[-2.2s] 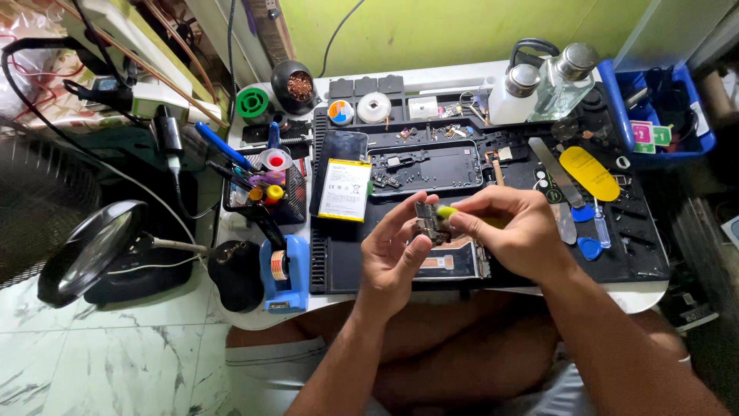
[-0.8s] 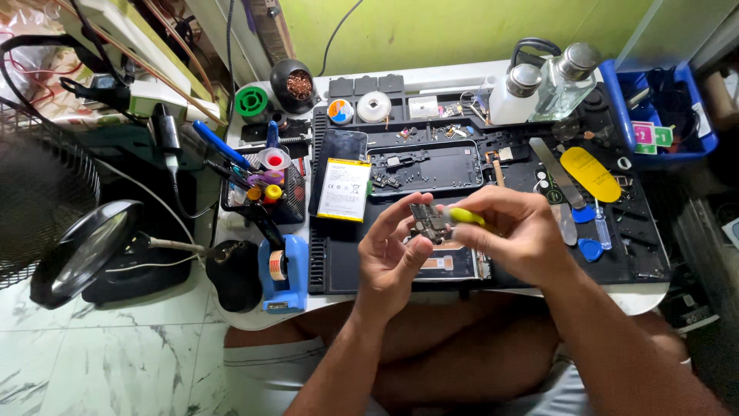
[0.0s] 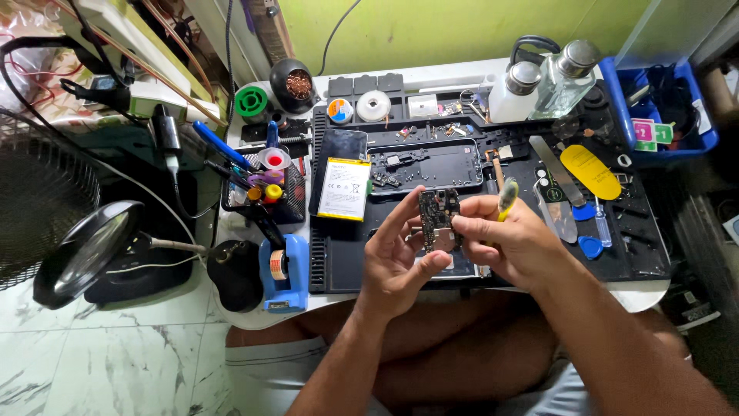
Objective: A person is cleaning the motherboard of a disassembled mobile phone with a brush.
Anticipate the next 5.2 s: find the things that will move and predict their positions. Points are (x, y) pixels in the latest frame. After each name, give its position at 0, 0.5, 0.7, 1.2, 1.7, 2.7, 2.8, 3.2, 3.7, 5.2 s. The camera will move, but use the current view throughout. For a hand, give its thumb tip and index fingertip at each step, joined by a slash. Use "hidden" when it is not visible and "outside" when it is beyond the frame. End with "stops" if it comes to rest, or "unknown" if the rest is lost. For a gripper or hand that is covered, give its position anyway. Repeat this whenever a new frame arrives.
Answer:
phone motherboard: (440, 220) (430, 228) (431, 227) (428, 225) (429, 232) (432, 232) (433, 228) (431, 230) (433, 224) (434, 224)
yellow-green toothbrush: (506, 202) (474, 188) (459, 213) (442, 238) (451, 218) (445, 220) (454, 211) (444, 224) (437, 244) (440, 246)
left hand: (448, 257)/(418, 189) (439, 261)/(415, 192) (435, 257)/(415, 190) (429, 265)/(415, 192) (436, 272)/(420, 196) (436, 265)/(422, 195) stops
right hand: (457, 220)/(449, 217) (475, 206)/(454, 186) (463, 206)/(448, 187) (448, 232)/(439, 218) (449, 220)/(442, 214) (449, 220)/(441, 216) (451, 216)/(443, 212) (447, 224)/(440, 219) (443, 233)/(436, 228) (445, 238)/(437, 232)

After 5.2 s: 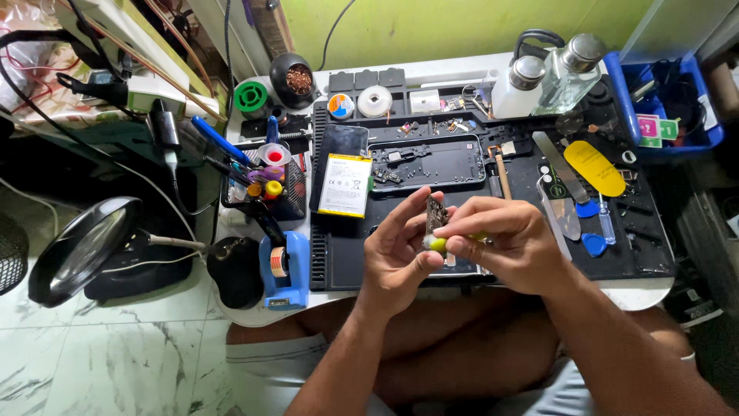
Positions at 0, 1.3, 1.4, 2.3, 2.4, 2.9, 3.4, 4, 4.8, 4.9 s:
yellow-green toothbrush: (442, 244) (444, 238) (441, 244) (441, 246) (444, 235) (448, 220) (444, 243) (448, 231) (443, 238) (448, 217)
right hand: (447, 236)/(440, 230) (445, 231)/(440, 228) (444, 240)/(440, 237) (444, 244)/(439, 241) (447, 234)/(440, 231) (454, 219)/(446, 218) (447, 233)/(442, 233) (452, 227)/(446, 226) (447, 232)/(439, 226) (449, 224)/(441, 216)

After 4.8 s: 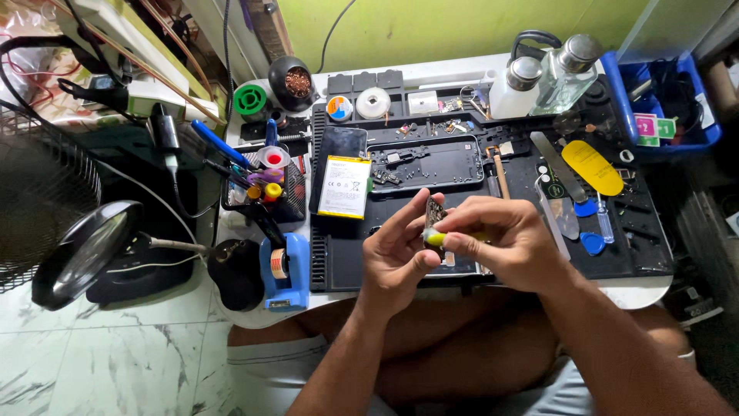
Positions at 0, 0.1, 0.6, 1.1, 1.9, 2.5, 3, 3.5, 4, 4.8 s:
yellow-green toothbrush: (441, 238) (445, 217) (442, 234) (444, 219) (445, 218) (440, 247) (441, 230) (446, 212) (442, 225) (440, 231)
right hand: (445, 233)/(437, 226) (446, 225)/(438, 216) (445, 232)/(438, 222) (445, 225)/(439, 211) (451, 218)/(451, 215) (437, 243)/(442, 241) (446, 227)/(448, 230) (453, 216)/(452, 220) (448, 224)/(450, 228) (442, 228)/(446, 231)

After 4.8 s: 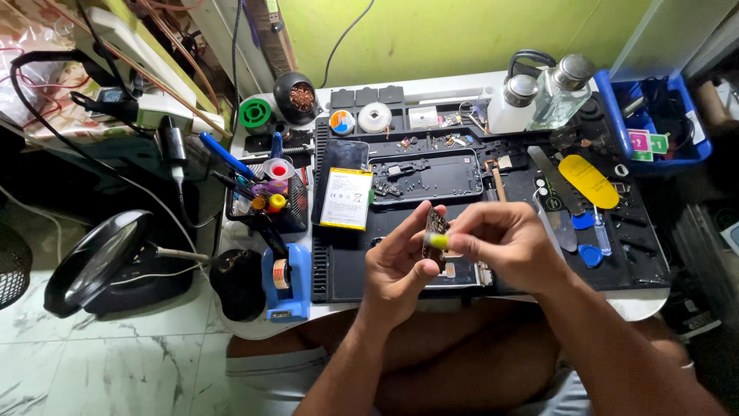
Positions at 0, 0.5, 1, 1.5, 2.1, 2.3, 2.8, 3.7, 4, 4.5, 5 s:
yellow-green toothbrush: (440, 240) (445, 227) (440, 242) (459, 204) (493, 220) (489, 213) (472, 211) (441, 235) stops
left hand: (441, 271)/(426, 206) (446, 278)/(428, 205) (435, 275)/(420, 204) (435, 274)/(410, 199) (460, 280)/(420, 201) (435, 253)/(410, 202) (443, 252)/(431, 215) (435, 250)/(419, 212) (436, 255)/(418, 216) (442, 267)/(419, 224) (439, 265)/(419, 226)
right hand: (442, 237)/(446, 241) (451, 228)/(452, 229) (447, 241)/(451, 242) (468, 212)/(467, 217) (452, 234)/(447, 212) (456, 226)/(446, 207) (452, 231)/(450, 200) (446, 236)/(441, 230) stops

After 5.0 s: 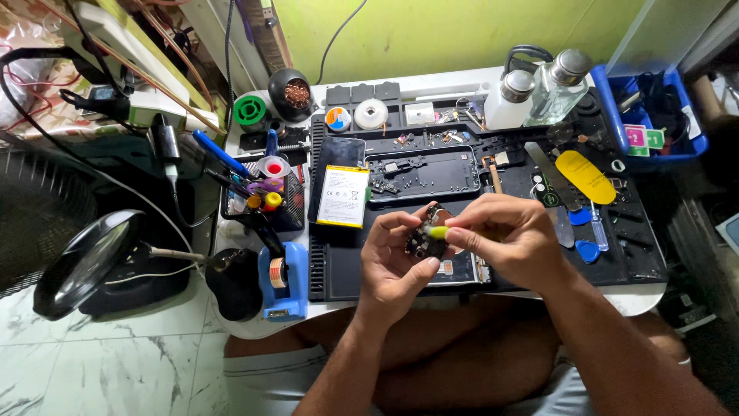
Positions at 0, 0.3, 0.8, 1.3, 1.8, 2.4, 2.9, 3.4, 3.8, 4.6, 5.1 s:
yellow-green toothbrush: (441, 232) (441, 233) (442, 234) (439, 237) (443, 234) (439, 238) (458, 225) (465, 221) (461, 227) (464, 195) (454, 205)
left hand: (437, 264)/(417, 225) (436, 259)/(414, 219) (440, 260)/(419, 206) (442, 256)/(426, 206) (442, 257)/(424, 206) (439, 254)/(422, 205) (432, 251)/(417, 204) (429, 247)/(412, 208) (430, 244)/(410, 205) (430, 237)/(414, 204) (409, 231)/(393, 204)
right hand: (444, 234)/(444, 231) (446, 230)/(446, 227) (446, 228)/(446, 225) (444, 228)/(444, 224) (447, 225)/(447, 222) (441, 229)/(442, 223) (451, 221)/(454, 218) (458, 226)/(460, 214) (456, 233)/(455, 224) (467, 203)/(469, 204) (460, 207)/(462, 206)

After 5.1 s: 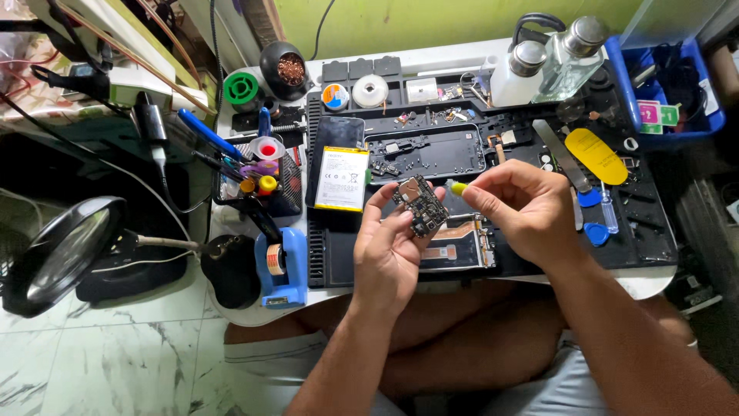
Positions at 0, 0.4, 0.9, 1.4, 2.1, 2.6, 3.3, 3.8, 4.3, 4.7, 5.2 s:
phone motherboard: (420, 206) (439, 215) (439, 190) (438, 200) (438, 205) (440, 206) (438, 200) (451, 202) stops
yellow-green toothbrush: (460, 188) (457, 191) (464, 186) (465, 202) (466, 188) (476, 182) (509, 151) (520, 156) (477, 190) (470, 197) (487, 182)
left hand: (411, 216)/(394, 187) (432, 224)/(427, 184) (432, 195)/(434, 153) (421, 192)/(435, 165) (424, 195)/(438, 171) (426, 198)/(439, 172) (433, 206)/(440, 171) (435, 201)/(427, 165) (439, 203)/(435, 172) (440, 205)/(437, 174) (434, 207)/(429, 186)
right hand: (466, 190)/(468, 188) (459, 194)/(462, 188) (460, 183)/(464, 173) (454, 198)/(454, 187) (457, 193)/(454, 184) (457, 188)/(456, 184) (501, 160)/(499, 150) (516, 160)/(520, 127) (470, 191)/(462, 176) (467, 193)/(463, 187) (472, 189)/(475, 161)

